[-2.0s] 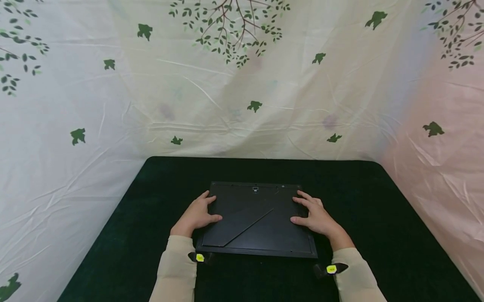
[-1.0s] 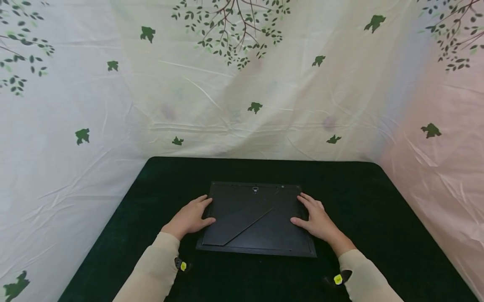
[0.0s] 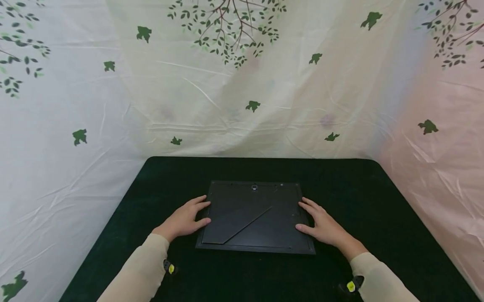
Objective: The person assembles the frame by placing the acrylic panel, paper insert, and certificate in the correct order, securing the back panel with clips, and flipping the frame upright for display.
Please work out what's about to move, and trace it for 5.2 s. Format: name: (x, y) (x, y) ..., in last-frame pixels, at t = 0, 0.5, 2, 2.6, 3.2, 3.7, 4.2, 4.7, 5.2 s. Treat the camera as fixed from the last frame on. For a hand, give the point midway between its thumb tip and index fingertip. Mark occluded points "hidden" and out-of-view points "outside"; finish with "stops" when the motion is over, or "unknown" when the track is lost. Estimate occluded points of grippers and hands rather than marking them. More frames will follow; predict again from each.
black fold-out stand of the picture frame backing: (235, 213) (234, 214) (241, 201) (249, 191) (250, 191) (249, 191) (247, 192) (243, 195) (248, 191)
left hand: (211, 211) (215, 228) (224, 202) (239, 185) (239, 184) (239, 181) (221, 192) (216, 205) (215, 210)

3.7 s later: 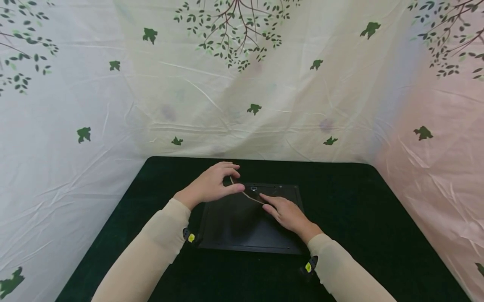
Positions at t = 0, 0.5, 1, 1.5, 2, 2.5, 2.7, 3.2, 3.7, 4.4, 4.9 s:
left hand: (242, 183) (224, 194) (217, 206) (217, 211) (221, 228) (223, 229) unknown

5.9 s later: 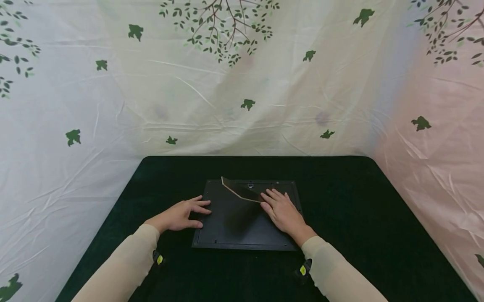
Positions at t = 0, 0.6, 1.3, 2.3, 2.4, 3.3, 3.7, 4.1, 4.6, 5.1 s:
left hand: (208, 219) (208, 214) (207, 216) (207, 217) (208, 217) (205, 197) (209, 189) (210, 191) (210, 189) (210, 187)

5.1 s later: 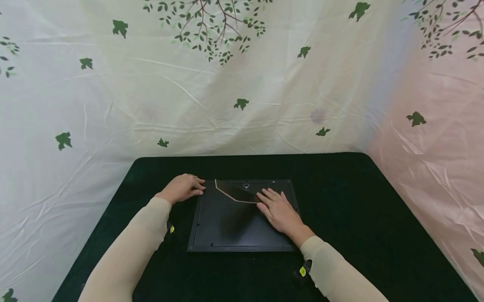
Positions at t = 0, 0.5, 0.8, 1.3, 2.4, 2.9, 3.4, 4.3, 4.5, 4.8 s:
black fold-out stand of the picture frame backing: (237, 193) (237, 193) (237, 194) (237, 195) (228, 198) (225, 205) (228, 208) (234, 203) stops
left hand: (204, 192) (205, 191) (205, 192) (204, 191) (211, 200) (205, 220) (209, 222) unknown

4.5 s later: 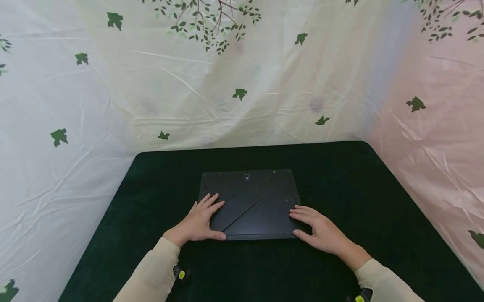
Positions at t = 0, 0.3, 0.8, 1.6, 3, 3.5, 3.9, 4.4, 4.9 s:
right hand: (292, 223) (289, 226) (288, 225) (286, 224) (304, 216) (302, 216) (301, 217) (301, 218) (297, 194)

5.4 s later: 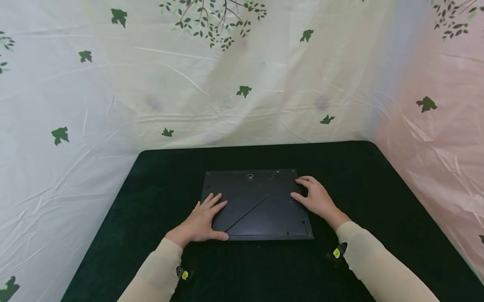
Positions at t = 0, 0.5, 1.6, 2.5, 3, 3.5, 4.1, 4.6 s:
right hand: (294, 187) (293, 187) (293, 187) (281, 178) (273, 178) (272, 179) (273, 180) (278, 180)

